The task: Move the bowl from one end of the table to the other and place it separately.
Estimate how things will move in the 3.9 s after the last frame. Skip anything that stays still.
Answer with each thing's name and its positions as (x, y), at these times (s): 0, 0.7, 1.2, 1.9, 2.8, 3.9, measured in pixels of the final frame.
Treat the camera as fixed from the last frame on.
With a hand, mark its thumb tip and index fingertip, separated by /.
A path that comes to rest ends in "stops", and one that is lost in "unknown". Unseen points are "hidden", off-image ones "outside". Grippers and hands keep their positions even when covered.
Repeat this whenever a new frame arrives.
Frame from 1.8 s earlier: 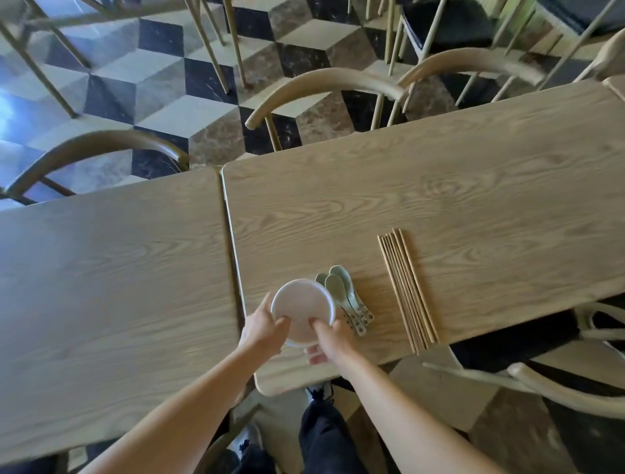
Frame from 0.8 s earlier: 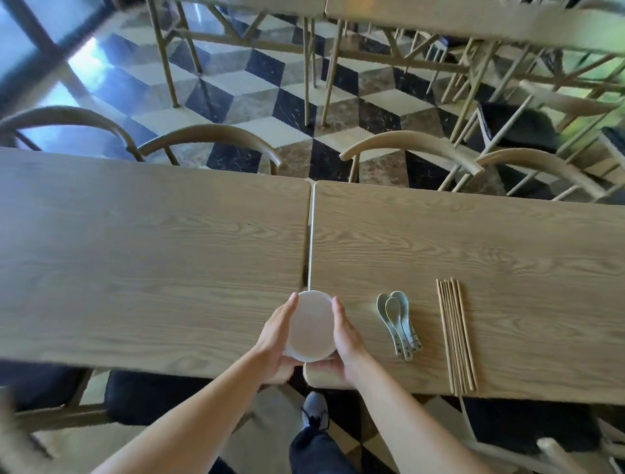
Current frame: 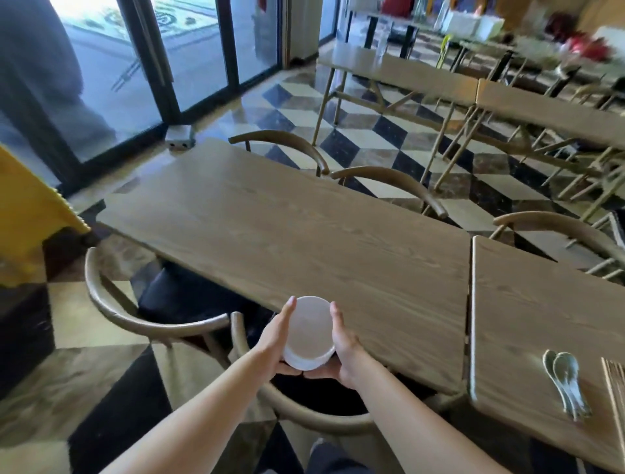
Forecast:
white bowl: (310, 330) (311, 276) (295, 221) (295, 217) (341, 273) (333, 299)
left hand: (297, 296)/(299, 318) (309, 244)/(306, 269) (292, 197)/(291, 213) (268, 227)/(262, 233) (283, 255)/(264, 240) (283, 255)/(263, 238)
right hand: (331, 302)/(315, 326) (329, 252)/(317, 278) (310, 203)/(297, 222) (305, 215)/(309, 221) (354, 275)/(356, 273) (349, 291)/(351, 291)

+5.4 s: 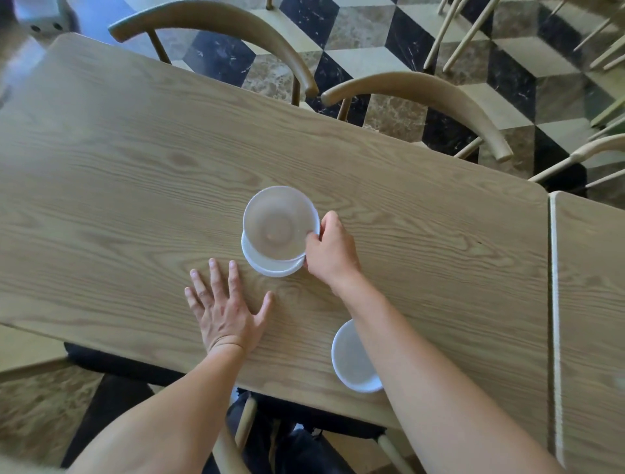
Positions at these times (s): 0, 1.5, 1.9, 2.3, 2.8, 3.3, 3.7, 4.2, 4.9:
white bowl: (280, 224) (396, 205) (394, 194) (395, 185) (400, 174) stops
white bowl: (271, 257) (271, 257) (271, 257) (271, 257) (271, 257) (271, 257) (275, 243) (280, 241) (101, 298)
left hand: (270, 292)/(229, 263) (270, 293)/(227, 266) (270, 293)/(228, 266) (270, 293)/(228, 266) (271, 294)/(227, 269) (270, 293)/(228, 264) (270, 293)/(229, 264) (267, 293)/(229, 262) (57, 266)/(47, 228)
right hand: (315, 234)/(318, 234) (420, 224)/(426, 223) (417, 211)/(423, 212) (413, 210)/(415, 206) (419, 199)/(420, 195) (395, 214)/(394, 211) (299, 239)/(308, 239) (308, 246)/(308, 247) (131, 312)/(127, 311)

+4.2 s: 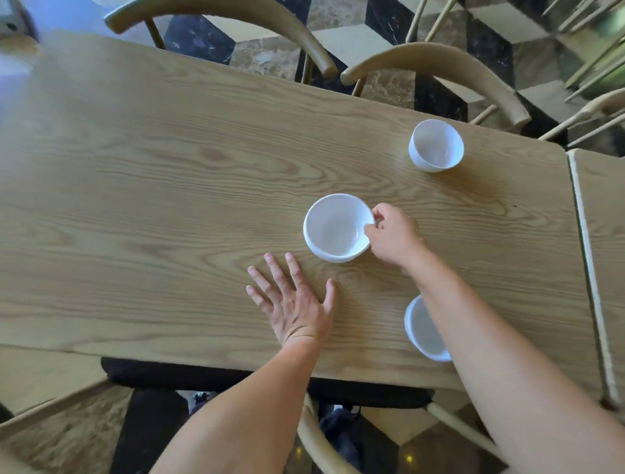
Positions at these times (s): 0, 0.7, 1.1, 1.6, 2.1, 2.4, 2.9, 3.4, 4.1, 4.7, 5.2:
white bowl: (339, 226) (175, 306) (139, 305) (139, 295) (142, 288) stops
white bowl: (337, 244) (337, 244) (337, 244) (337, 244) (337, 244) (337, 244) (336, 231) (233, 217) (171, 145) (193, 88) (186, 76)
left hand: (329, 280)/(283, 255) (108, 281)/(87, 242) (105, 280)/(82, 240) (106, 281)/(84, 242) (108, 281)/(84, 242) (107, 280)/(85, 242) (106, 277)/(82, 240) (103, 263)/(79, 228) (130, 171)/(115, 141) stops
right hand: (370, 227)/(368, 228) (207, 317)/(206, 315) (171, 312)/(171, 311) (168, 296)/(174, 293) (172, 288)/(178, 280) (173, 287)/(194, 277) (340, 254)/(333, 257) (254, 247)/(254, 238) (196, 164)/(195, 162) (215, 112)/(215, 108) (206, 89)/(204, 101)

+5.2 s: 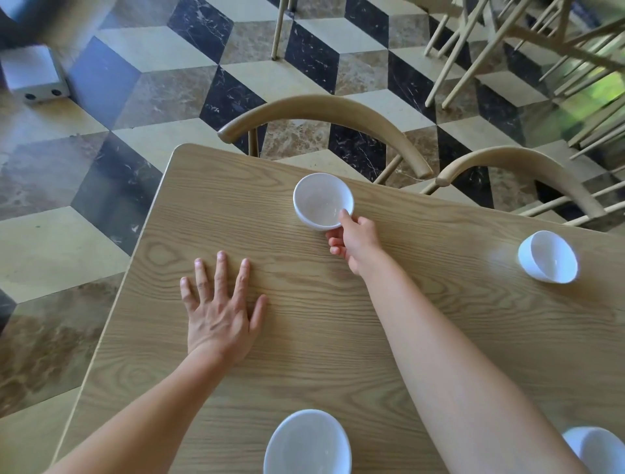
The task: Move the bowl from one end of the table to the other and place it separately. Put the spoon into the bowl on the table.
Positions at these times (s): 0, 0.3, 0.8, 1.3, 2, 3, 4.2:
left hand: (260, 298)/(240, 265) (261, 298)/(241, 267) outside outside outside outside outside
right hand: (341, 213)/(336, 223) (365, 254)/(358, 268) outside outside outside outside outside

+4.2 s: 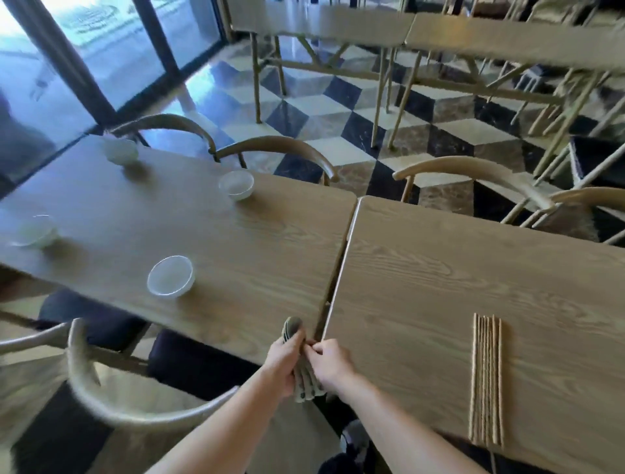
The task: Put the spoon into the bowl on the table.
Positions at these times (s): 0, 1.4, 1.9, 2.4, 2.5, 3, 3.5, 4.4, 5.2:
pale green soup spoon: (301, 360) (126, 294) (162, 281) (168, 279) (169, 278) stops
pale green soup spoon: hidden (27, 342) (89, 283) (101, 282) (101, 283) (110, 263) (91, 249) (207, 177) (236, 185)
pale green soup spoon: hidden (15, 349) (81, 286) (94, 284) (94, 284) (102, 268) (84, 273) (174, 210) (201, 208)
pale green soup spoon: hidden (10, 354) (78, 288) (89, 286) (89, 287) (96, 271) (78, 275) (171, 213) (197, 211)
left hand: (306, 331)/(310, 342) (22, 344)/(37, 329) (95, 276)/(102, 271) (105, 276)/(114, 274) (104, 277)/(116, 275) (112, 263)/(123, 258) (83, 268)/(115, 261) (180, 210)/(182, 205) (205, 207)/(213, 206)
right hand: (296, 345)/(311, 372) (144, 307)/(133, 315) (176, 285)/(171, 290) (182, 283)/(180, 287) (182, 283)/(180, 289) (110, 266)/(113, 276) (109, 258)/(106, 258) (221, 178)/(221, 180) (249, 187)/(252, 188)

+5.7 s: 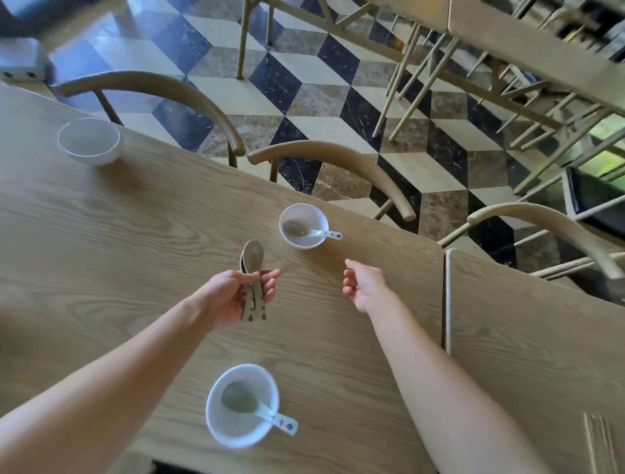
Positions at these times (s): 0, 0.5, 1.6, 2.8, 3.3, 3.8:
pale green soup spoon: (256, 279) (149, 377) outside outside outside outside
pale green soup spoon: (246, 286) (123, 406) outside outside outside outside
left hand: (262, 279)/(280, 275) (154, 388)/(170, 391) outside outside outside outside
right hand: (343, 265)/(346, 268) (140, 468)/(148, 471) outside outside outside outside

